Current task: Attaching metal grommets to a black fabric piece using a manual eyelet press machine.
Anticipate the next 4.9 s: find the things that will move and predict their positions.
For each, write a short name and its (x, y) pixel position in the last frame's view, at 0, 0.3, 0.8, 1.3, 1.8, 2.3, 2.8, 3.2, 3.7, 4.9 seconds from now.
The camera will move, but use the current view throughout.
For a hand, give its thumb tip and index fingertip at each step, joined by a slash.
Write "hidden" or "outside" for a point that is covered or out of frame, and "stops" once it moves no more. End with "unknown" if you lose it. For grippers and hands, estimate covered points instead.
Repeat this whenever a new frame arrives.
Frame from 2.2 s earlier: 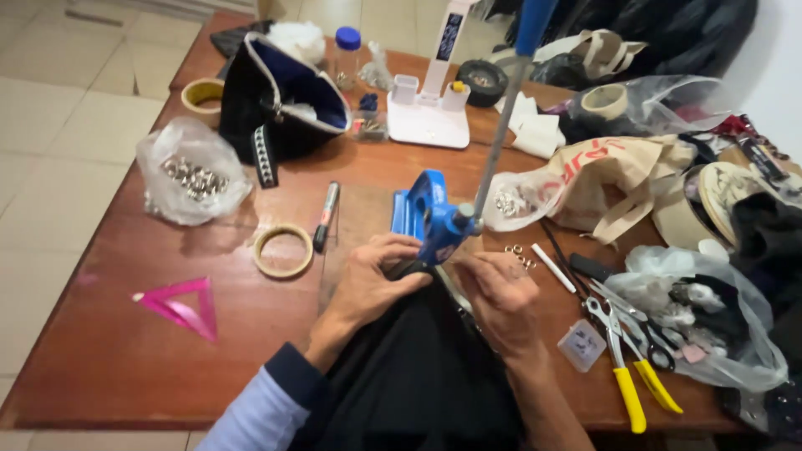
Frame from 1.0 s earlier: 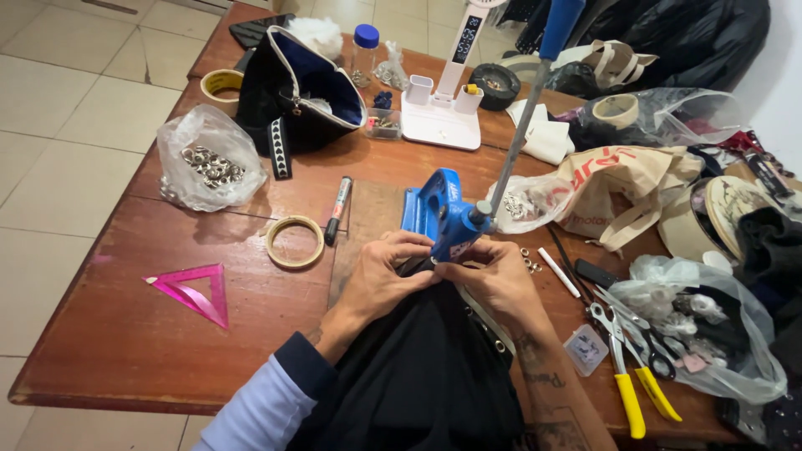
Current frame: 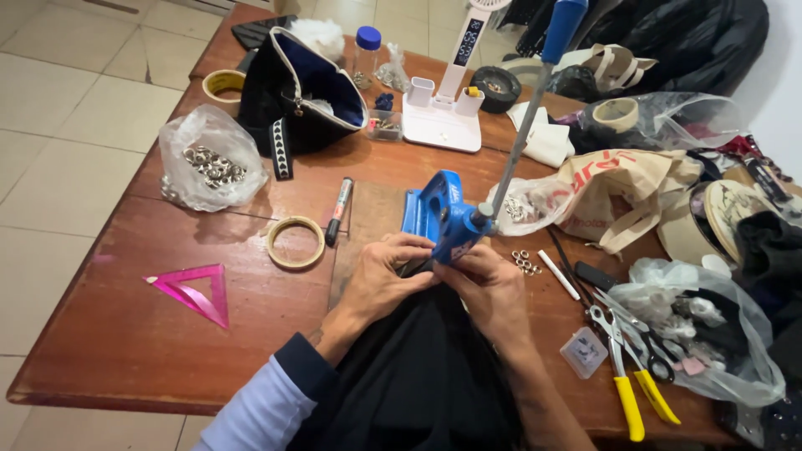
black fabric piece with pale trim: (416, 370) (416, 370) (415, 367) (421, 366) (415, 368) (419, 369) (416, 365) (399, 357) (406, 372) (420, 368)
metal press lever with blue grip: (533, 106) (533, 106) (533, 106) (533, 106) (533, 106) (533, 106) (583, 201) (513, 312) (503, 339) (533, 105)
small silver grommet washer: hidden hidden hidden (434, 260) (431, 259) (435, 267) (435, 267) (435, 267) (435, 267) (460, 288)
left hand: (435, 277)/(438, 254) (436, 277)/(440, 251) (436, 274)/(439, 251) (437, 279)/(438, 250) (437, 278)/(436, 249) (432, 279)/(431, 251) (429, 282)/(429, 258) (429, 284)/(430, 262) (434, 283)/(435, 260) (394, 279)/(387, 293)
right hand: (432, 270)/(439, 264) (438, 268)/(438, 257) (435, 269)/(437, 261) (439, 269)/(442, 269) (436, 269)/(440, 266) (489, 245)/(492, 219) (771, 93)/(661, 161) (502, 391)/(525, 425) (476, 399)/(481, 437) (484, 267)/(482, 279)

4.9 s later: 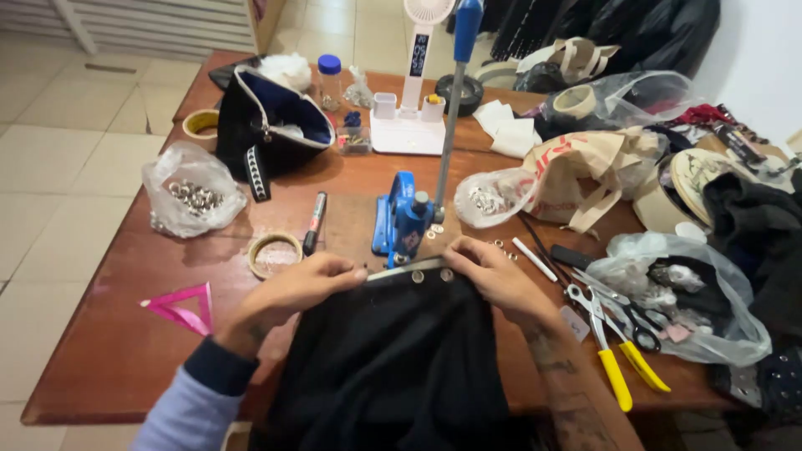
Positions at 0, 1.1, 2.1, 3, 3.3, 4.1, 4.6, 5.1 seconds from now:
black fabric piece with pale trim: (391, 357) (409, 360) (389, 371) (387, 345) (387, 342) (389, 348) (401, 339) (395, 345)
small silver grommet washer: (417, 277) (429, 302) hidden hidden hidden hidden hidden hidden
small silver grommet: hidden (491, 241) (402, 256) hidden hidden hidden hidden hidden
small silver grommet washer: hidden hidden hidden hidden hidden hidden (458, 227) (441, 233)
left hand: (361, 277)/(355, 291) (368, 291)/(360, 290) (369, 296)/(364, 296) (360, 241)/(359, 246) (364, 240)/(361, 245) (401, 263)/(398, 243) stops
right hand: (443, 257)/(444, 268) (492, 253)/(488, 245) (393, 272)/(406, 249) (415, 242)/(415, 243) (409, 245)/(411, 245) (405, 244)/(408, 244) (437, 236)/(459, 227) (450, 253)/(464, 252)

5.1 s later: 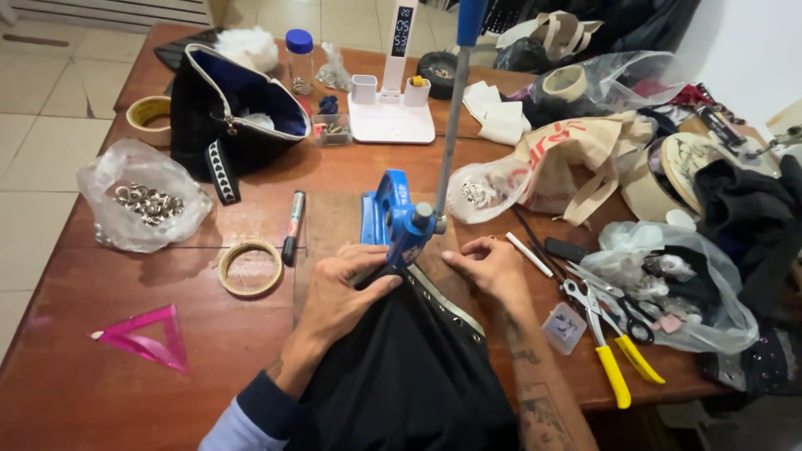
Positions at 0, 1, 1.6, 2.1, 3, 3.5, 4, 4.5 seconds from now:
black fabric piece with pale trim: (399, 370) (391, 379) (392, 380) (390, 380) (402, 372) (375, 369) (377, 369) (394, 363)
metal press lever with blue grip: (457, 95) (457, 95) (457, 95) (457, 95) (477, 124) (461, 314) (466, 316) (454, 92)
small silver grommet washer: (439, 236) (390, 266) stops
left hand: (397, 278)/(395, 257) (395, 283)/(394, 260) (395, 282)/(398, 259) (399, 286)/(399, 263) (392, 289)/(394, 266) (389, 295)/(391, 269) (389, 289)/(388, 267) (374, 287)/(366, 241)
right hand: (447, 254)/(461, 252) (394, 276)/(395, 272) (390, 279)/(399, 272) (390, 282)/(398, 265) outside/(493, 25) (461, 392)/(469, 421) (491, 391)/(475, 386) (447, 222)/(435, 214)

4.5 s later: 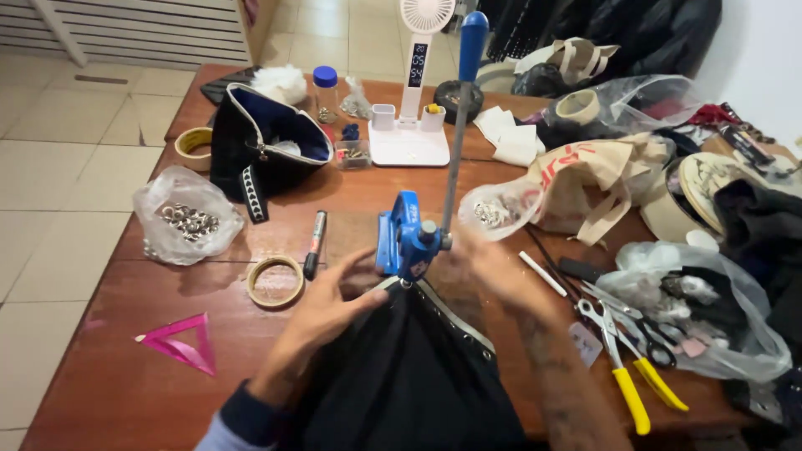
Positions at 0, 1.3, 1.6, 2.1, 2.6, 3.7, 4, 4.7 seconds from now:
black fabric piece with pale trim: (407, 376) (421, 435) (413, 386) (423, 375) (412, 383) (415, 401) (404, 390) (403, 371)
small silver grommet washer: (406, 283) (547, 365) (481, 327) (475, 317) (470, 321) hidden hidden hidden
small silver grommet: hidden (515, 273) (515, 273) (509, 266) (499, 285) (408, 280) (408, 280) hidden
left hand: (390, 301)/(383, 258) (282, 422)/(268, 427) (316, 319)/(307, 294) (366, 349)/(375, 326) (382, 354)/(387, 334) (417, 336)/(417, 329) (392, 313)/(391, 303) (394, 275)/(389, 273)
right hand: (460, 242)/(450, 235) (610, 345)/(599, 353) (505, 320)/(513, 320) (509, 272)/(510, 268) (504, 292)/(502, 282) (456, 333)/(454, 325) (444, 317)/(447, 334) (419, 274)/(424, 277)

